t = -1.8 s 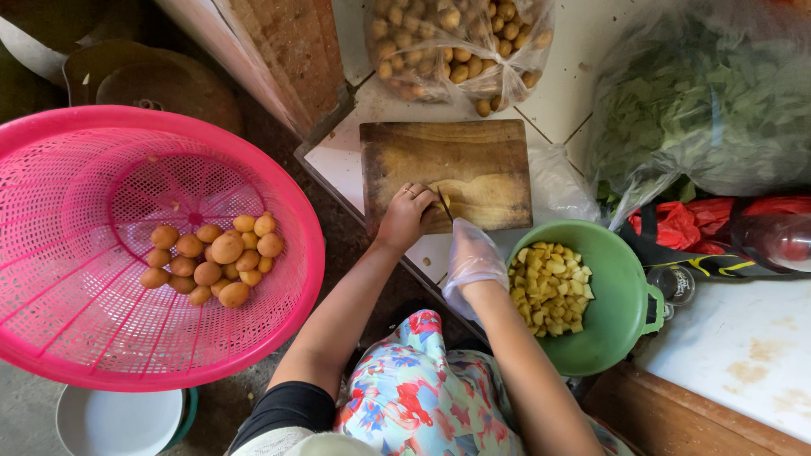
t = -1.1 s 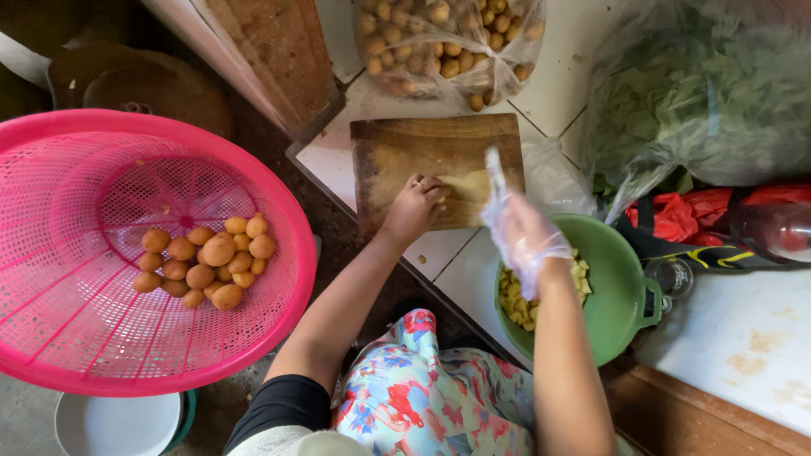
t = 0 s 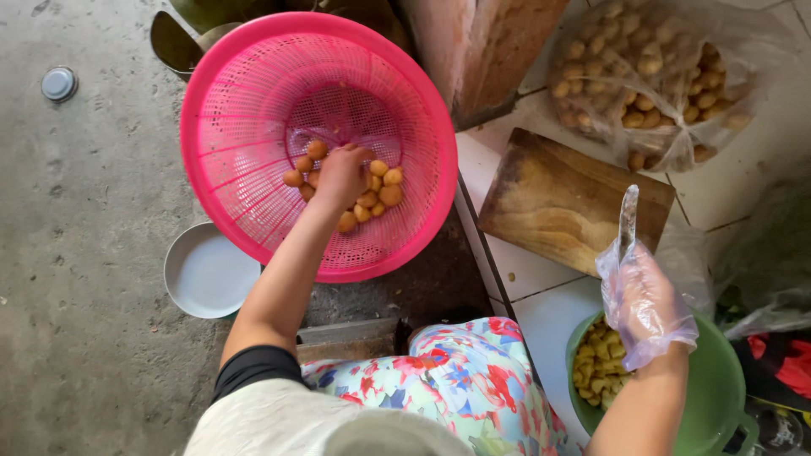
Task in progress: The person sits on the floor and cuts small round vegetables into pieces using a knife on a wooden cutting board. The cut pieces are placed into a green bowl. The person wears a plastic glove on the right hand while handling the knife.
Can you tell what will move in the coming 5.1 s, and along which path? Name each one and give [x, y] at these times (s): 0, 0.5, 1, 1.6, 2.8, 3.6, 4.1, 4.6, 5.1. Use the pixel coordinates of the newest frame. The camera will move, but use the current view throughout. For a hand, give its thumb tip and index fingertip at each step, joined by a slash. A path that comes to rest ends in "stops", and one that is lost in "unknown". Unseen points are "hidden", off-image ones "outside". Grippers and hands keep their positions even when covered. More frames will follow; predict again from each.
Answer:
small kitchen knife: [627, 223] [604, 222] [598, 230] [569, 240] [558, 244] [564, 240] [566, 240] [558, 250] [573, 255]
small round yellow potato: [378, 167] [364, 149] [562, 222] [560, 229] [567, 233] [562, 233] [560, 233] [561, 235] [553, 239]
left hand: [366, 167]/[375, 155] [386, 166]/[384, 147] [555, 230]/[573, 213] [550, 237]/[563, 222] [553, 241]/[565, 223] [552, 240]/[562, 228] [552, 239]/[562, 228] [553, 241]/[573, 237] [553, 254]/[554, 232]
right hand: [623, 266]/[614, 245] [605, 265]/[595, 245] [600, 272]/[600, 254] [565, 277]/[575, 255] [547, 273]/[557, 255] [554, 276]/[564, 257] [559, 266]/[561, 261] [549, 280]/[553, 273] [568, 290]/[569, 284]

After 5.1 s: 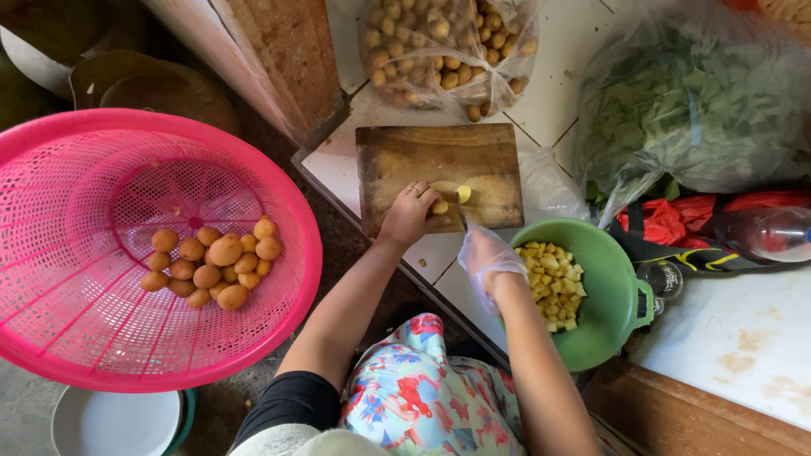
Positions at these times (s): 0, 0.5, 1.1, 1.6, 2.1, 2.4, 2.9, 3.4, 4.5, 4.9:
small kitchen knife: [461, 213] [448, 211] [447, 217] [451, 204] [515, 166] [504, 168] [458, 209] [456, 204] [450, 217] [465, 211]
small round yellow potato: [440, 206] [440, 204] [443, 206] [469, 194] [475, 197] [465, 194] [449, 208] [447, 208] [450, 209] [442, 205]
left hand: [446, 220]/[437, 201] [438, 215]/[437, 200] [437, 214]/[436, 200] [458, 217]/[466, 200] [471, 206]/[481, 187] [460, 197]/[461, 192] [438, 210]/[444, 200] [448, 220]/[443, 201] [442, 213]/[459, 199] [445, 217]/[441, 199]
right hand: [471, 246]/[471, 240] [460, 241]/[457, 231] [460, 245]/[457, 225] [461, 232]/[455, 213] [517, 217]/[518, 194] [509, 213]/[505, 192] [464, 240]/[463, 226] [460, 238]/[464, 217] [452, 246]/[456, 230] [472, 240]/[473, 235]

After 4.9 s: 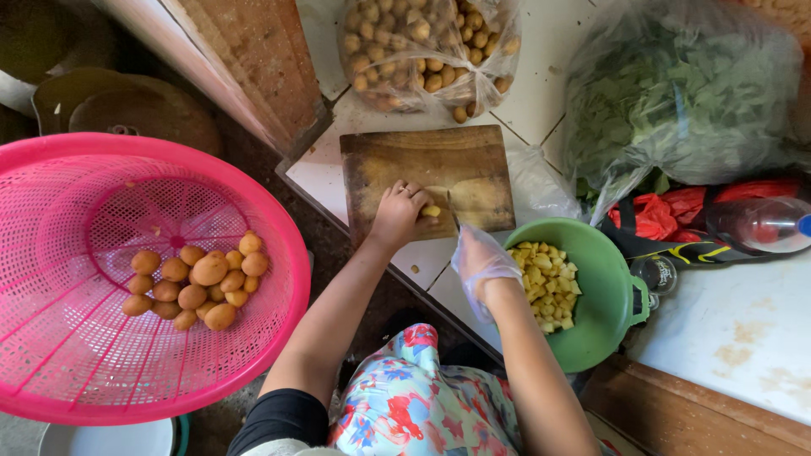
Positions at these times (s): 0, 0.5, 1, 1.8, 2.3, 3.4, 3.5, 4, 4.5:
small kitchen knife: [454, 215] [434, 216] [443, 210] [446, 171] [409, 195] [435, 185] [439, 183] [438, 195] [429, 203]
oval yellow potato: [251, 244] [251, 244] [251, 244] [251, 244] [251, 231] [310, 257] [358, 243] [423, 199] [423, 199]
left hand: [434, 222]/[429, 203] [424, 220]/[424, 209] [429, 224]/[429, 201] [430, 223]/[431, 201] [254, 241]/[244, 230] [290, 269]/[300, 240] [351, 258]/[354, 229] [417, 214]/[422, 195] [422, 209]/[419, 191]
right hand: [462, 244]/[463, 239] [446, 250]/[445, 233] [454, 244]/[452, 236] [466, 249]/[455, 233] [429, 240]/[416, 242] [449, 231]/[436, 214] [452, 230]/[441, 214] [452, 235]/[452, 223] [439, 236]/[438, 219]

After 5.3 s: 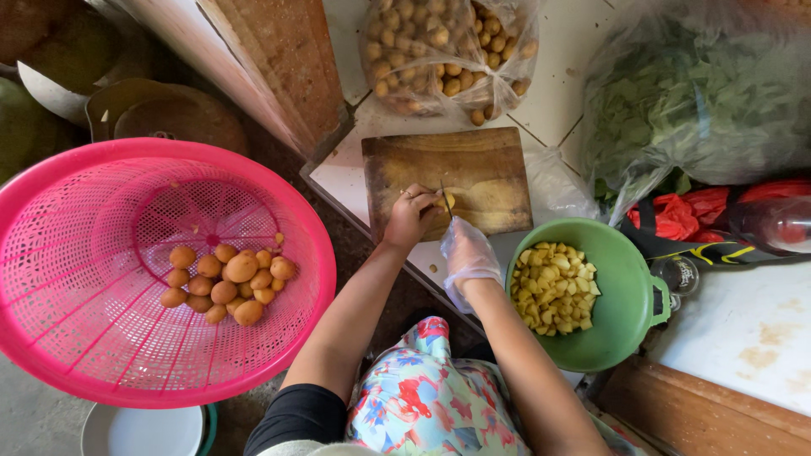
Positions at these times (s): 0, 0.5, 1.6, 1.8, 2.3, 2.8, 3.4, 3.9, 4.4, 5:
small kitchen knife: [447, 204] [448, 204] [451, 206] [449, 206] [451, 218] [457, 210] [454, 209] [452, 208] [445, 212] [470, 203]
right hand: [456, 232]/[456, 222] [444, 238]/[452, 228] [461, 244]/[460, 224] [458, 234]/[456, 226] [460, 258]/[461, 233] [471, 246]/[467, 226] [465, 241]/[463, 227] [461, 243]/[462, 228] [452, 238]/[453, 229] [488, 238]/[482, 219]

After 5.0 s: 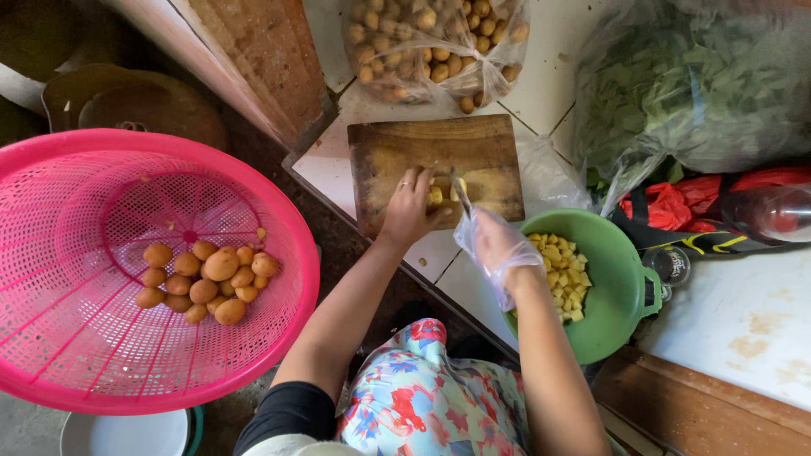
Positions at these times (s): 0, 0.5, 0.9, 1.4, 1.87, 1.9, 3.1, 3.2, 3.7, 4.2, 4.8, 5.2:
small kitchen knife: [461, 195] [472, 190] [434, 174] [434, 180] [464, 199] [461, 199] [452, 211] [454, 213] [464, 197] [453, 198] [449, 205] [443, 200]
oval yellow potato: [436, 195] [436, 198] [486, 195] [463, 200] [453, 197] [453, 197] [447, 190] stops
left hand: [448, 208]/[429, 170] [437, 201]/[428, 184] [543, 262]/[542, 235] [450, 203]/[455, 192] [437, 206]/[443, 187] [435, 205]/[443, 188] [441, 203]/[453, 192] [441, 205]/[453, 193] [433, 205]/[450, 186] [435, 202]/[441, 189] [433, 200]/[440, 188] [431, 200]/[434, 189]
right hand: [481, 230]/[474, 211] [487, 225]/[483, 202] [470, 241]/[463, 215] [460, 237]/[449, 221] [474, 236]/[472, 216] [471, 237]/[470, 217] [458, 243]/[458, 229] [466, 252]/[466, 241] [480, 234]/[478, 215] [461, 233]/[462, 211] [452, 231]/[456, 221] [451, 237]/[451, 219]

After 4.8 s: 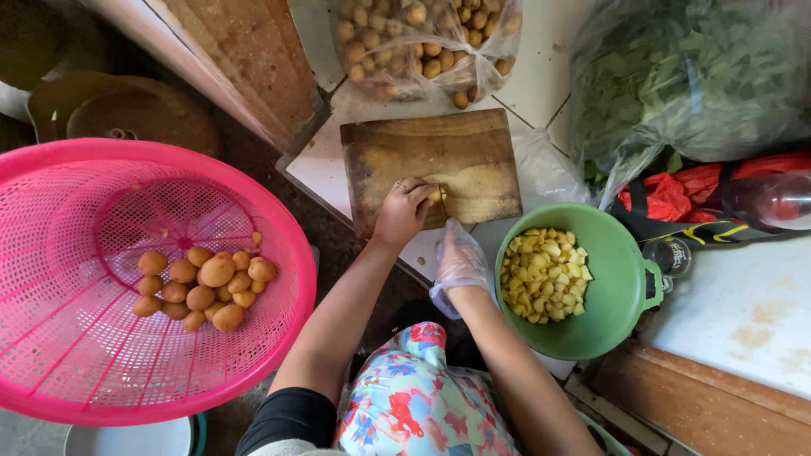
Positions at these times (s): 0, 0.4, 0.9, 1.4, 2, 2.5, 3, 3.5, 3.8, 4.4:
small kitchen knife: [444, 204] [437, 199] [437, 207] [452, 187] [458, 159] [414, 181] [411, 184] [452, 164] [451, 191] [436, 196]
small round yellow potato: hidden hidden hidden hidden hidden hidden [235, 274] [394, 240] [419, 190] [427, 200]
left hand: [427, 200]/[434, 187] [425, 199]/[428, 188] [426, 200]/[428, 189] [443, 200]/[448, 187] [459, 235]/[468, 204] [232, 282]/[230, 269] [262, 284]/[239, 268] [393, 254]/[389, 223] [419, 202]/[420, 179] [427, 205]/[426, 190]
right hand: [447, 230]/[451, 220] [446, 237]/[446, 218] [438, 245]/[444, 240] [466, 228]/[463, 202] [476, 229]/[464, 218] [430, 227]/[415, 221] [433, 228]/[418, 216] [463, 211]/[455, 194] [460, 221]/[460, 202] [448, 235]/[446, 213]

